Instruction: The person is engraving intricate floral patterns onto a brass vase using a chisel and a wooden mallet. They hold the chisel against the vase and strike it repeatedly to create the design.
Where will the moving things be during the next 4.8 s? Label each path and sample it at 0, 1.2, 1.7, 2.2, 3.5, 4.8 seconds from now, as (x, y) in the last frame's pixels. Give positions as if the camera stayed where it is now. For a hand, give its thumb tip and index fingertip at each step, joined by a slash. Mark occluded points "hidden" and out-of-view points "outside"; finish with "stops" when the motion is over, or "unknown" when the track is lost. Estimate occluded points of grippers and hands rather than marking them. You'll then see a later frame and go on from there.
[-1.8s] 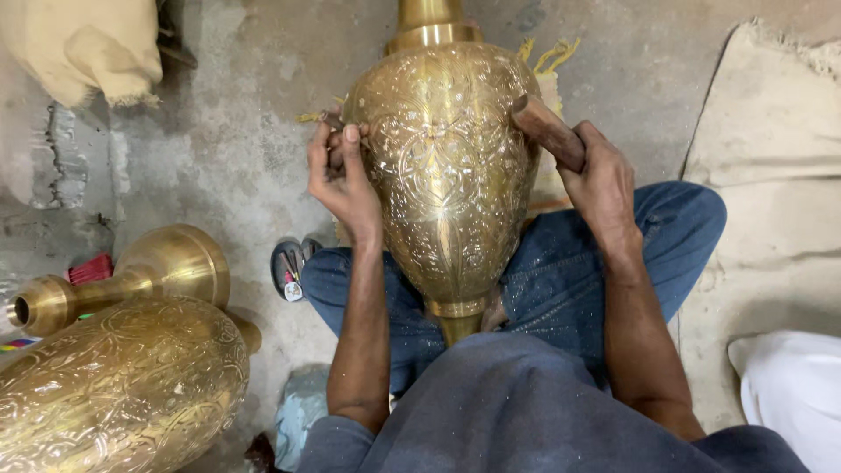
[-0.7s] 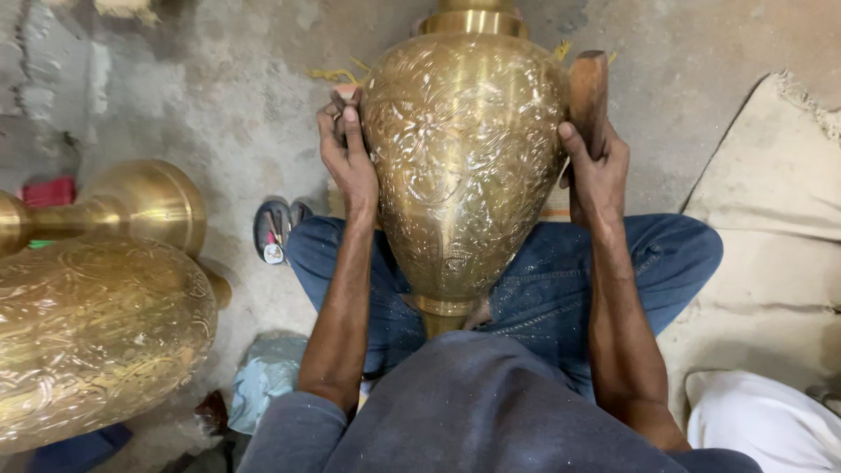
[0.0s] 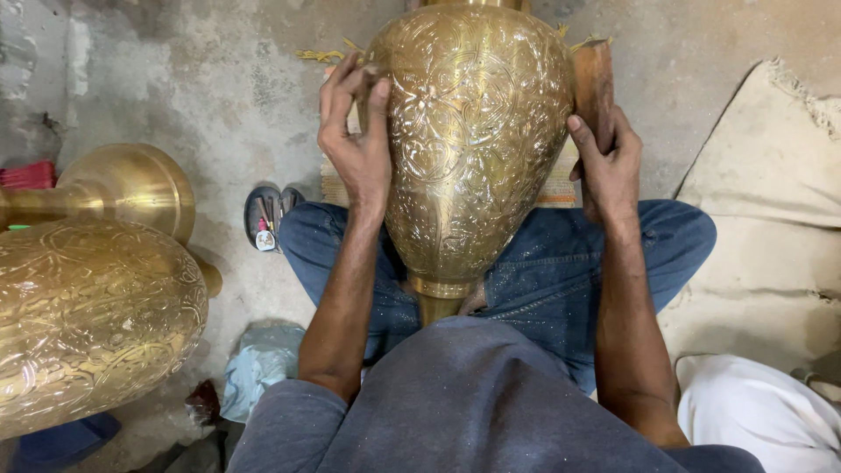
wooden mallet: (595, 125) (598, 95) (586, 101) (587, 103) (584, 113) (664, 121)
left hand: (381, 87)/(370, 70) (482, 129)/(490, 88) (485, 131)/(493, 92) (484, 131)/(492, 91) (486, 129)/(496, 88) (488, 125)/(499, 84)
right hand: (572, 116)/(579, 112) (610, 128)/(622, 80) (595, 107)/(608, 99) (613, 111)/(618, 103) (597, 130)/(609, 120) (621, 111)/(659, 85)

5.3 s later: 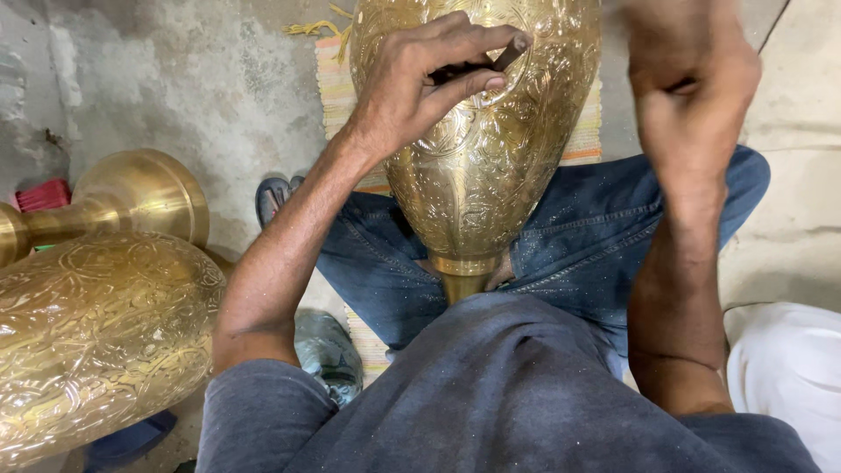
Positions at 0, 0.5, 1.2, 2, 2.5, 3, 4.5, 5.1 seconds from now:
wooden mallet: (673, 33) (638, 43) (625, 60) (635, 47) (652, 45) (699, 35) (685, 38) (725, 25)
small metal chisel: (509, 55) (510, 56) (513, 58) (516, 56) (505, 48) (496, 41) (503, 36) (504, 36)
left hand: (497, 84)/(509, 36) (499, 83)/(515, 34) (498, 87)/(516, 34) (503, 83)/(523, 33) (494, 80)/(505, 30) (489, 73)/(496, 27) (495, 68)/(504, 20) (499, 69)/(504, 19)
right hand: (646, 64)/(659, 34) (646, 77)/(657, 57) (644, 83)/(650, 63) (632, 84)/(637, 58) (652, 78)/(668, 53) (660, 22)/(675, 14) (658, 28)/(682, 0) (694, 22)/(707, 39)

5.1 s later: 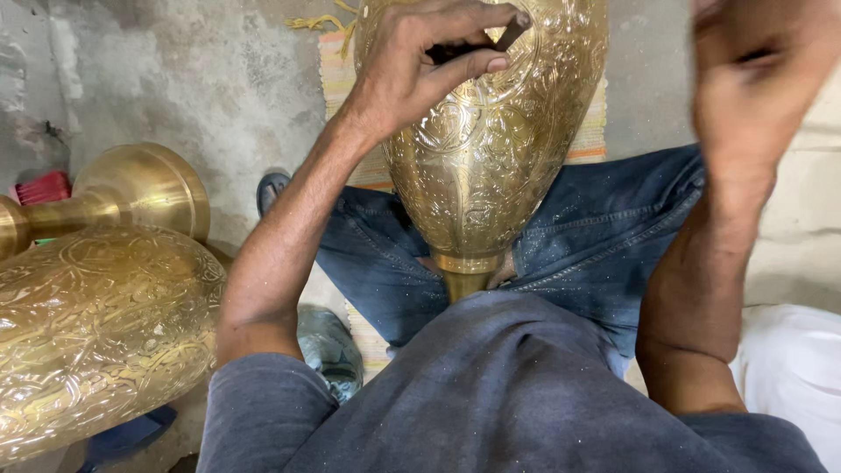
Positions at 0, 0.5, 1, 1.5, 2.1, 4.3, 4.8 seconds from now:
wooden mallet: (736, 24) (729, 35) (696, 33) (664, 3) (624, 54) hidden hidden
small metal chisel: (511, 33) (509, 32) (507, 28) (422, 33) (343, 37) (486, 64) (492, 57)
left hand: (505, 66)/(512, 15) (499, 64)/(506, 16) (501, 62)/(510, 12) (447, 13)/outside outside/(365, 5) (493, 86)/(482, 50) (497, 84)/(489, 45)
right hand: (704, 20)/(717, 38) outside (672, 10)/(673, 32) (629, 39)/(668, 1) (578, 42)/outside unknown

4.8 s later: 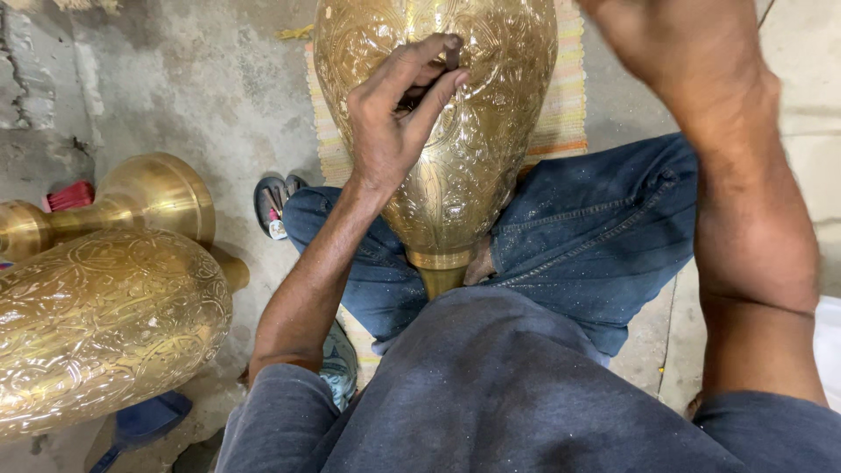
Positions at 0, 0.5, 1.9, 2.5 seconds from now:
wooden mallet: hidden hidden (559, 23) (623, 16)
right hand: (610, 1)/outside (590, 17)/(619, 14) (576, 20)/(603, 26) (603, 32)/(619, 38)

